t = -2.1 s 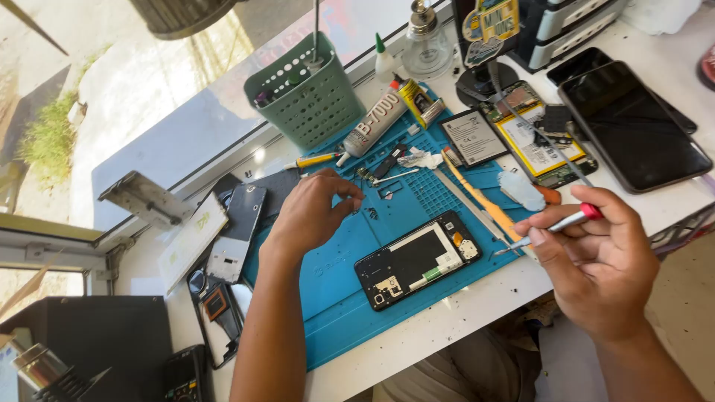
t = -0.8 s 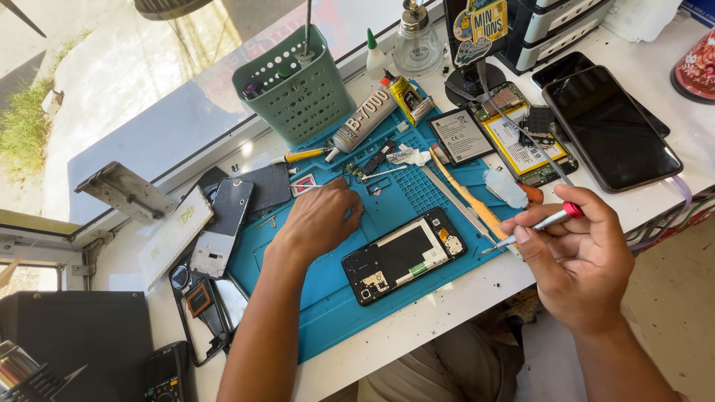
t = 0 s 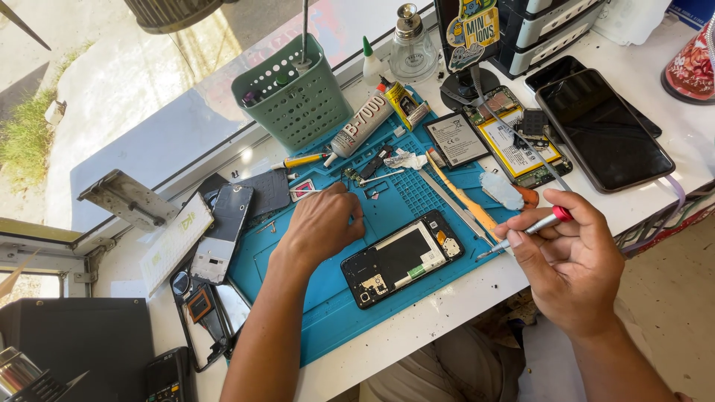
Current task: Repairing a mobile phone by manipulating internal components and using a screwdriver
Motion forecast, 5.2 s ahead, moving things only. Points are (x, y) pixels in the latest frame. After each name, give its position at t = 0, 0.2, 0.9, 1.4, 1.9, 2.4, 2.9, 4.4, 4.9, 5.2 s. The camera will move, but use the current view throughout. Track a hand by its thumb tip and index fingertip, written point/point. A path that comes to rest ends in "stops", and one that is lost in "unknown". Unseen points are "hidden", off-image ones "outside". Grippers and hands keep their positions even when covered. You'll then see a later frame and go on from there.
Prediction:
silver precision screwdriver with red cap: (526, 233) (526, 233) (525, 234) (525, 234) (521, 233) (527, 235) (526, 235) (521, 233) (516, 232) (511, 234)
left hand: (358, 220)/(355, 218) (353, 220)/(353, 219) (353, 202)/(348, 219) (349, 210)/(351, 210) (352, 210)/(353, 211) (356, 211)/(350, 216) (357, 208)/(342, 219) (364, 188)/(358, 205) (411, 189)/(410, 183) (410, 192)/(409, 178)
right hand: (516, 238)/(545, 195) (515, 238)/(545, 196) (515, 238)/(544, 196) (513, 239)/(542, 196) (509, 237)/(533, 196) (516, 239)/(534, 196) (516, 239)/(535, 195) (509, 235)/(534, 195) (505, 236)/(528, 196) (501, 238)/(521, 196)

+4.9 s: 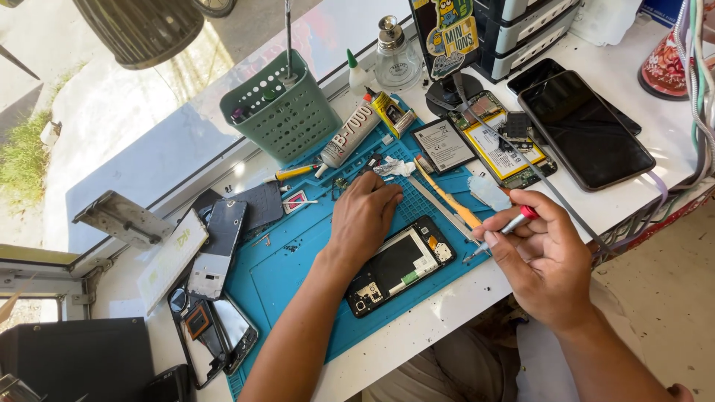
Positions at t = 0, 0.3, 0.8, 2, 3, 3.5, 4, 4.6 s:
left hand: (400, 196)/(399, 189) (399, 198)/(397, 185) (337, 210)/(338, 206) (348, 207)/(349, 211) (350, 216)/(348, 220) (385, 197)/(379, 201) (365, 192)/(370, 188) (342, 218)/(341, 223)

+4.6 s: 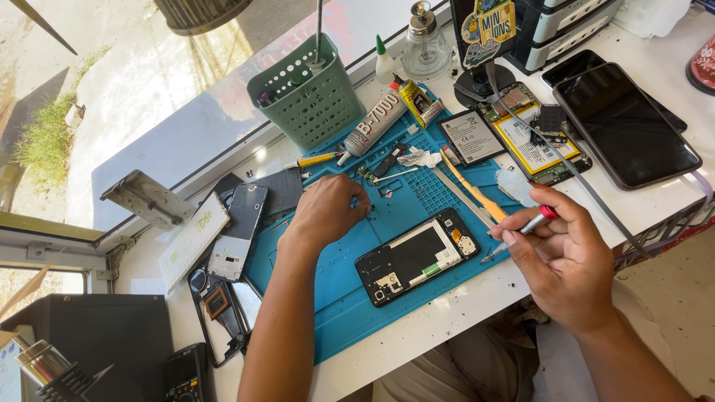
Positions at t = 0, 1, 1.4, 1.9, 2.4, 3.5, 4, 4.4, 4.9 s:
left hand: (363, 207)/(362, 212) (362, 201)/(364, 204) (360, 207)/(359, 213) (361, 207)/(363, 210) (355, 190)/(343, 207) (363, 203)/(364, 213) (365, 204)/(364, 205) (368, 201)/(369, 202) (365, 207)/(358, 215)

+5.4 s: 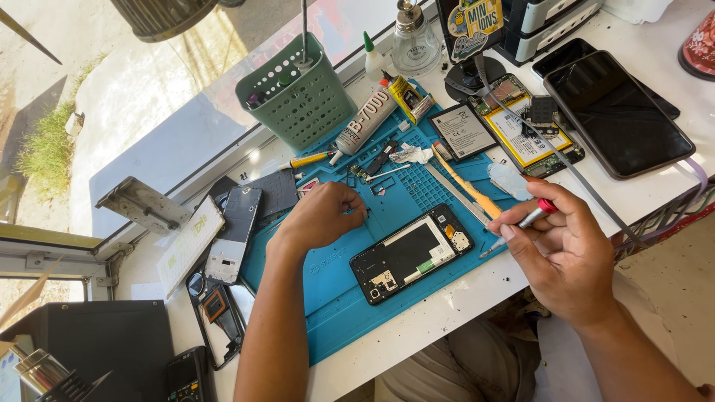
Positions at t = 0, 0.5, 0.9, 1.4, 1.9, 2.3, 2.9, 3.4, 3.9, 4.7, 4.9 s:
silver precision screwdriver with red cap: (518, 228) (519, 227) (518, 228) (520, 229) (518, 227) (508, 232) (504, 233) (424, 261) (406, 261) (367, 275) (374, 279)
left hand: (359, 215)/(353, 223) (362, 208)/(358, 217) (403, 193)/(394, 210) (408, 184)/(411, 178) (405, 189)/(406, 182) (422, 205)/(421, 192) (414, 203)/(418, 190) (378, 291)/(364, 236) (377, 311)/(368, 245) (381, 291)/(380, 276) (389, 294)/(390, 273)
right hand: (507, 231)/(528, 187) (508, 231)/(527, 185) (507, 232)/(526, 186) (509, 232)/(528, 186) (507, 232)/(526, 187) (498, 246)/(516, 192) (497, 249)/(518, 194) (423, 276)/(432, 228) (406, 271)/(411, 229) (372, 283)/(355, 263) (370, 296)/(362, 263)

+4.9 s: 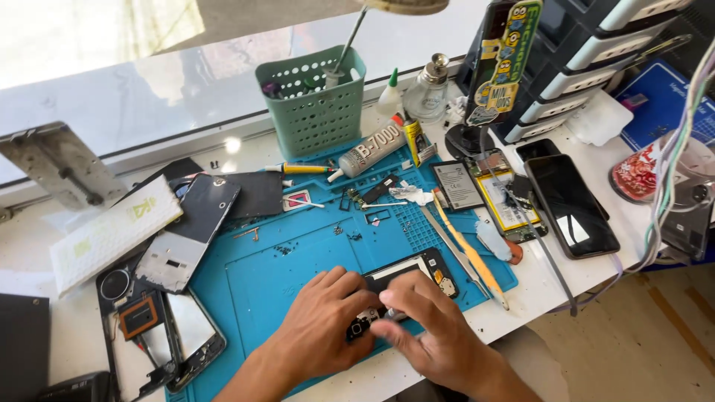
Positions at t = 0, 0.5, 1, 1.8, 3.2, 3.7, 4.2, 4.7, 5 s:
silver precision screwdriver with red cap: (391, 314) (398, 316) (404, 318) (413, 310) (396, 290) (385, 297) (381, 300) (396, 283) (396, 273)
left hand: (383, 330)/(383, 307) (387, 327)/(379, 318) (387, 331)/(384, 316) (379, 332)/(381, 309) (344, 267)/(342, 261) (354, 236)/(355, 234) (411, 228)/(409, 225) (377, 243)/(379, 239) (355, 286)/(364, 288)
right hand: (377, 331)/(386, 296) (396, 338)/(394, 303) (405, 334)/(404, 298) (411, 324)/(420, 284) (384, 298)/(390, 283) (374, 311)/(385, 300) (376, 312)/(383, 301) (381, 291)/(394, 274) (389, 286)/(399, 252)

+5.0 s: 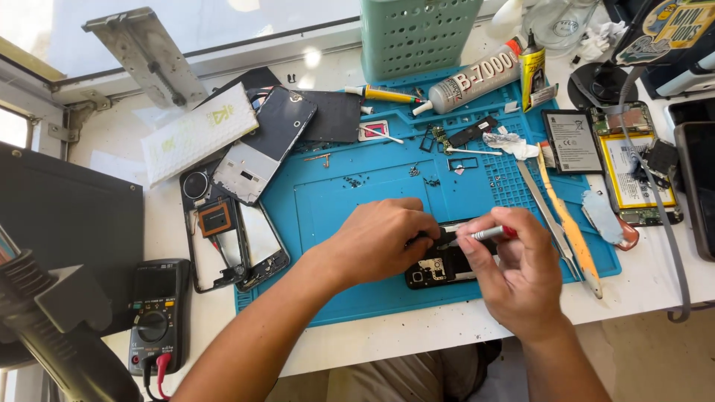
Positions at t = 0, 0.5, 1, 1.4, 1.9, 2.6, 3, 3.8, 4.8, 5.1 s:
silver precision screwdriver with red cap: (483, 236) (479, 235) (485, 236) (481, 238) (482, 240) (480, 239) (473, 242) (486, 238) (631, 223) (650, 225)
left hand: (425, 237)/(434, 242) (425, 241)/(438, 243) (426, 247)/(441, 241) (428, 252)/(435, 241) (427, 252)/(434, 237) (426, 253)/(436, 231) (427, 254)/(436, 234) (431, 257)/(441, 243) (439, 237)/(423, 243) (442, 243)/(427, 248)
right hand: (469, 247)/(495, 213) (469, 246)/(495, 207) (473, 250)/(503, 207) (471, 252)/(502, 209) (472, 255)/(501, 212) (468, 250)/(496, 213) (459, 253)/(490, 217) (475, 253)/(513, 208) (612, 225)/(713, 197) (630, 227)/outside

